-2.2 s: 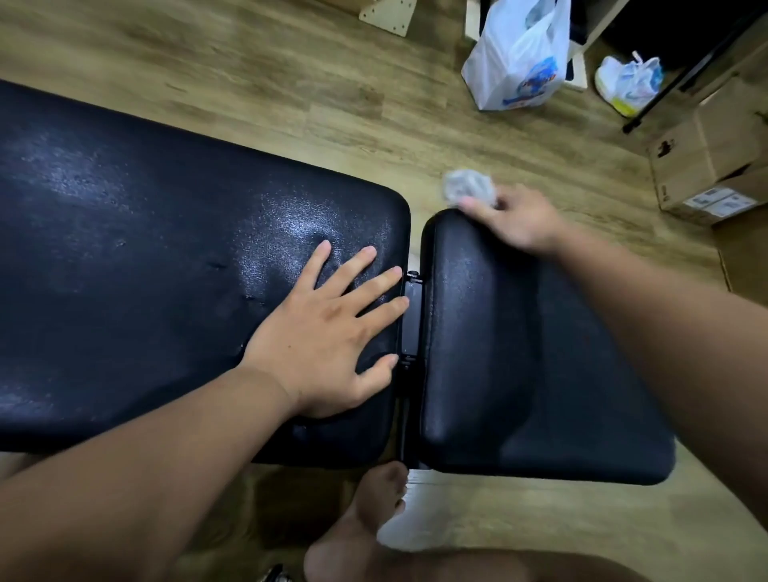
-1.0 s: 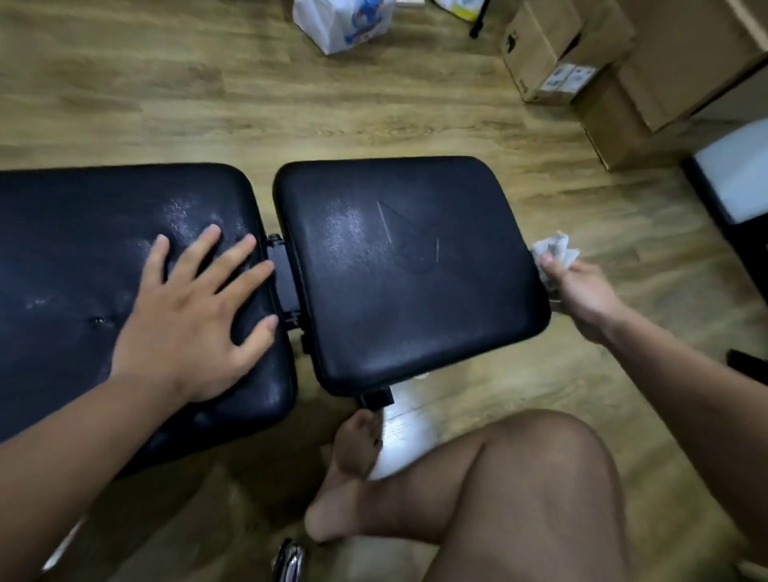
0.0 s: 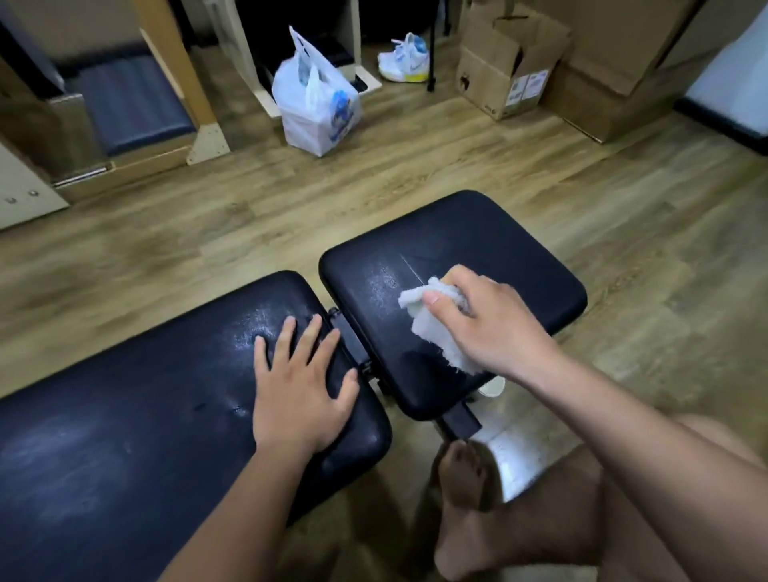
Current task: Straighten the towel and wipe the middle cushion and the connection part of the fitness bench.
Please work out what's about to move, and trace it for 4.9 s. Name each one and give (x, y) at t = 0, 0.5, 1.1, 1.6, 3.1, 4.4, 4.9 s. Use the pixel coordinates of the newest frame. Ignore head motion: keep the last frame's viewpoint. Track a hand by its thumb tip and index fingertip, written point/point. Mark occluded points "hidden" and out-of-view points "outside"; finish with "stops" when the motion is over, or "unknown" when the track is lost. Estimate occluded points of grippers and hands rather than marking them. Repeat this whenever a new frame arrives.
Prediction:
small white towel: (432, 317) (453, 299) (395, 337) (315, 285) (438, 197) (397, 421) (356, 381)
left hand: (351, 367)/(333, 330) (350, 368)/(332, 332) (349, 370)/(330, 334) (350, 370)/(331, 336) (350, 372)/(331, 337) outside/(221, 555) outside
right hand: (425, 291)/(447, 303) (491, 322)/(480, 300) (452, 345)/(434, 320) (334, 309)/(316, 287) (449, 184)/(458, 193) (386, 424)/(385, 428) (359, 385)/(363, 382)

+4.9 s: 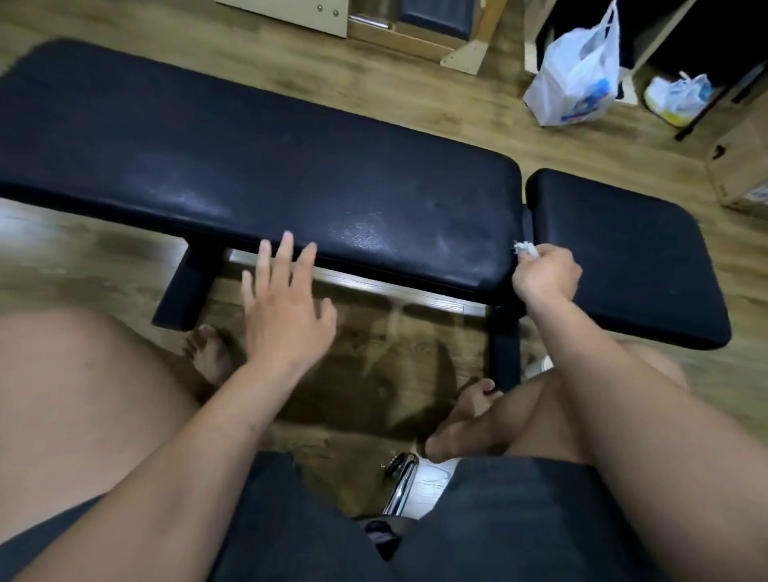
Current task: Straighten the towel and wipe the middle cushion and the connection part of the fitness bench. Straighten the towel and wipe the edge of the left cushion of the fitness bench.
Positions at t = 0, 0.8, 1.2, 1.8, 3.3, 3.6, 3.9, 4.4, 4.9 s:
small white towel: (526, 250) (285, 276) (364, 319) (434, 289) outside outside outside (101, 32) (366, 106)
left hand: (326, 293)/(309, 239) (275, 233)/(268, 246) (336, 317)/(330, 317) (285, 277)/(292, 274) outside (23, 171)/(8, 143) (43, 166)/(36, 144) (46, 166)/(39, 143) (208, 229)/(210, 146)
right hand: (530, 252)/(526, 256) (302, 276)/(293, 273) (391, 326)/(396, 311) (395, 284)/(405, 289) outside outside/(7, 46) outside (97, 36)/(110, 51) (361, 107)/(362, 118)

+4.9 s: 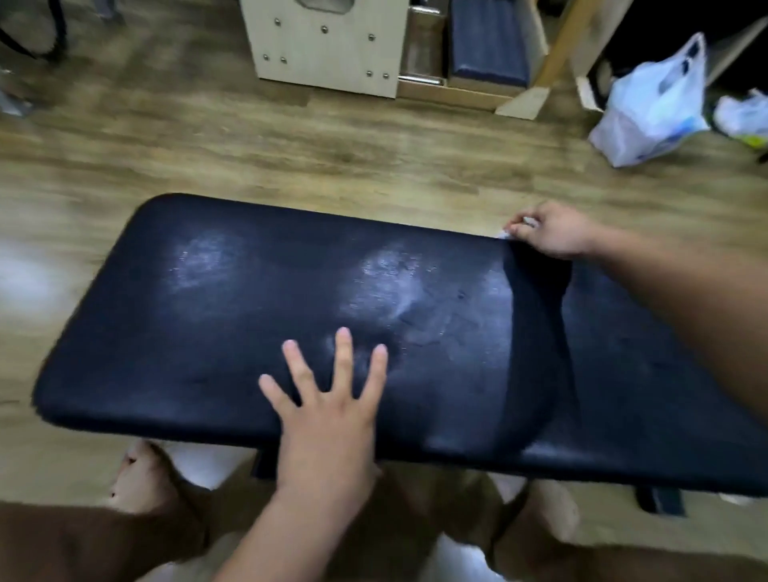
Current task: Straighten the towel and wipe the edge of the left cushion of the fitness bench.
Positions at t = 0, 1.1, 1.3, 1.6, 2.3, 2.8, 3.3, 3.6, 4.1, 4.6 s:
small white towel: (516, 228) outside outside (541, 323) (746, 330) (76, 228) (630, 336) (433, 323) (193, 378) (578, 419)
left hand: (380, 437)/(380, 336) (388, 466)/(383, 343) (388, 462)/(383, 340) (386, 458)/(382, 338) (380, 450)/(368, 336) unknown
right hand: (513, 230)/(507, 239) outside outside (549, 343)/(528, 330) (733, 338)/(741, 327) (109, 251)/(101, 243) (638, 369)/(646, 370) (438, 354)/(436, 322) (243, 418)/(229, 375) (539, 452)/(542, 425)

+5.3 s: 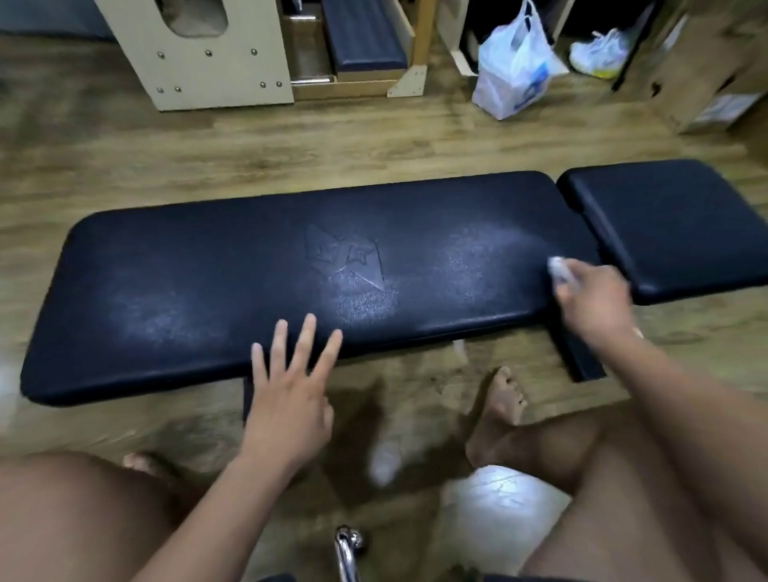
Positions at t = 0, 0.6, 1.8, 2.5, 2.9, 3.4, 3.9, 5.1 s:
small white towel: (560, 271) (508, 446) (463, 500) (591, 515) outside outside hidden hidden
left hand: (314, 411)/(328, 337) (536, 458)/(497, 442) (452, 510)/(463, 499) (584, 451)/(573, 436) outside unknown
right hand: (574, 279)/(576, 279) (513, 469)/(508, 443) (523, 386)/(455, 421) (641, 424)/(610, 372) outside outside unknown

